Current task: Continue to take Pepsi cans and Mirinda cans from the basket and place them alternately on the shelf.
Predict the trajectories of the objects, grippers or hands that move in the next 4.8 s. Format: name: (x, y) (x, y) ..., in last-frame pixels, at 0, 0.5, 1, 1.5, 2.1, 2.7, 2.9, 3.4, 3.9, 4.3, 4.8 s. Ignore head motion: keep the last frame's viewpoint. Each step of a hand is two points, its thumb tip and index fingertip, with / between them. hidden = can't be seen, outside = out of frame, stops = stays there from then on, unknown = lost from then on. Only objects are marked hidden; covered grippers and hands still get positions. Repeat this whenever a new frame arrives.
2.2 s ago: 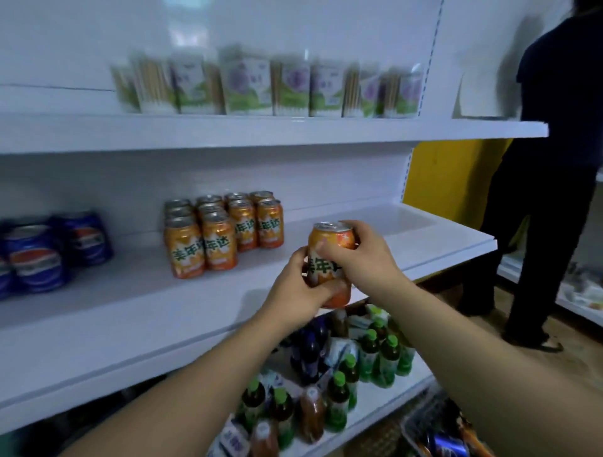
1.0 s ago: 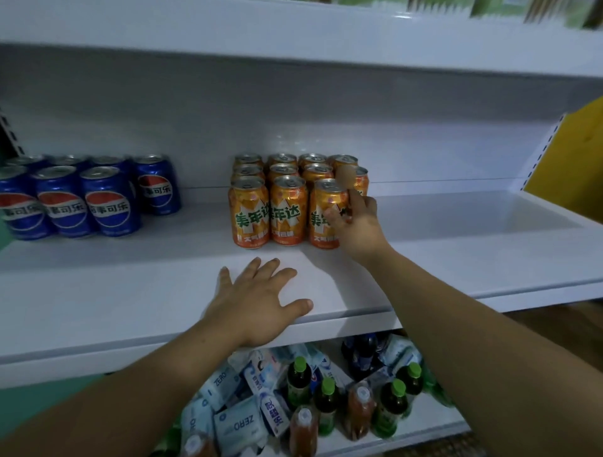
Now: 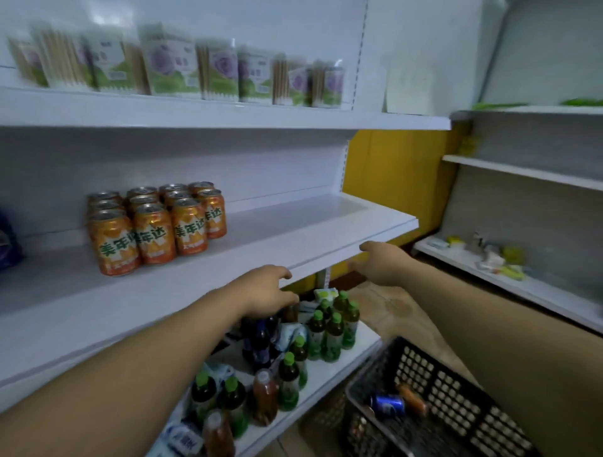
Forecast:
blue Pepsi can: (387, 405) (387, 405) (387, 405) (392, 402) (418, 386) (396, 293) (327, 266) (95, 284) outside outside outside
left hand: (300, 295)/(290, 273) (457, 423)/(447, 399) (437, 424)/(434, 422) (393, 414)/(386, 402) (411, 392)/(403, 372) (399, 296)/(394, 260) (330, 269)/(328, 231) (110, 282)/(95, 237) outside outside outside
right hand: (345, 258)/(360, 242) (517, 378)/(536, 364) (482, 417)/(493, 418) (403, 401)/(409, 412) (432, 392)/(435, 400) (386, 319)/(397, 290) (320, 293)/(328, 260) (125, 326)/(147, 284) (62, 337)/(88, 305) stops

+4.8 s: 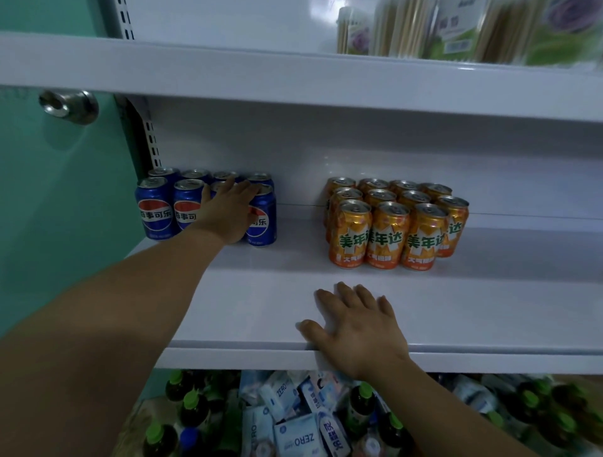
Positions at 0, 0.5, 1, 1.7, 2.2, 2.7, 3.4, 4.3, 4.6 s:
blue Pepsi can: outside outside outside outside outside outside outside outside (447, 299)
left hand: (255, 209)/(258, 180) (261, 224)/(255, 182) (455, 354)/(439, 294) outside outside outside outside outside (456, 281)/(447, 235)
right hand: (305, 320)/(317, 287) (305, 318)/(318, 286) (523, 320)/(538, 300) unknown

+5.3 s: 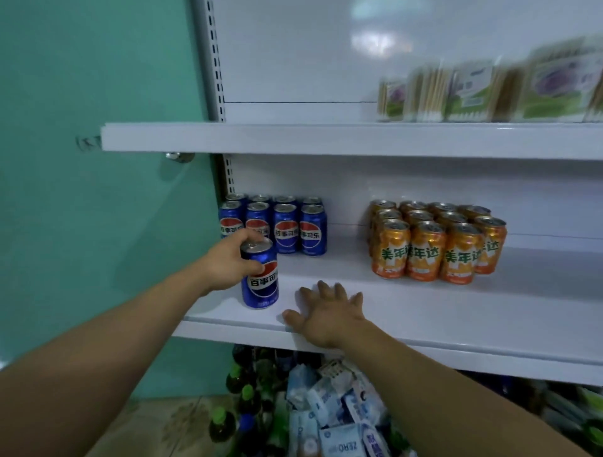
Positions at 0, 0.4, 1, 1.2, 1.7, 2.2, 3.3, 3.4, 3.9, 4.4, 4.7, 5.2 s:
blue Pepsi can: (259, 273) (240, 261) (228, 243) (227, 239) stops
left hand: (264, 265)/(266, 239) (244, 268)/(238, 230) (222, 243)/(224, 219) (228, 222)/(241, 220) (235, 240)/(211, 214) (330, 282)/(319, 248) outside outside outside outside outside outside
right hand: (284, 312)/(303, 288) (275, 314)/(293, 289) (276, 313)/(293, 287) (276, 314)/(293, 287) (277, 313)/(295, 287) (422, 294)/(446, 281) outside outside outside outside outside outside

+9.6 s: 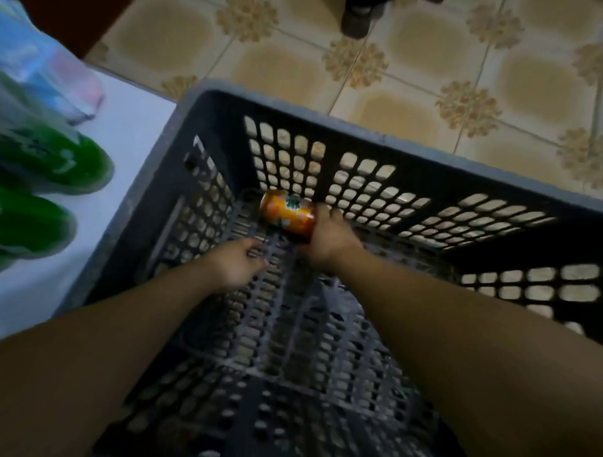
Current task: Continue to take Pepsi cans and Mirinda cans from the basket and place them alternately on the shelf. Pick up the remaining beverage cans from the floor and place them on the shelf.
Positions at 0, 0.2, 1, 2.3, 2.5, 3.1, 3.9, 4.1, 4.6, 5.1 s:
left hand: (267, 260)/(260, 245) (260, 253)/(244, 245) unknown
right hand: (297, 247)/(314, 207) (280, 247)/(311, 219) unknown

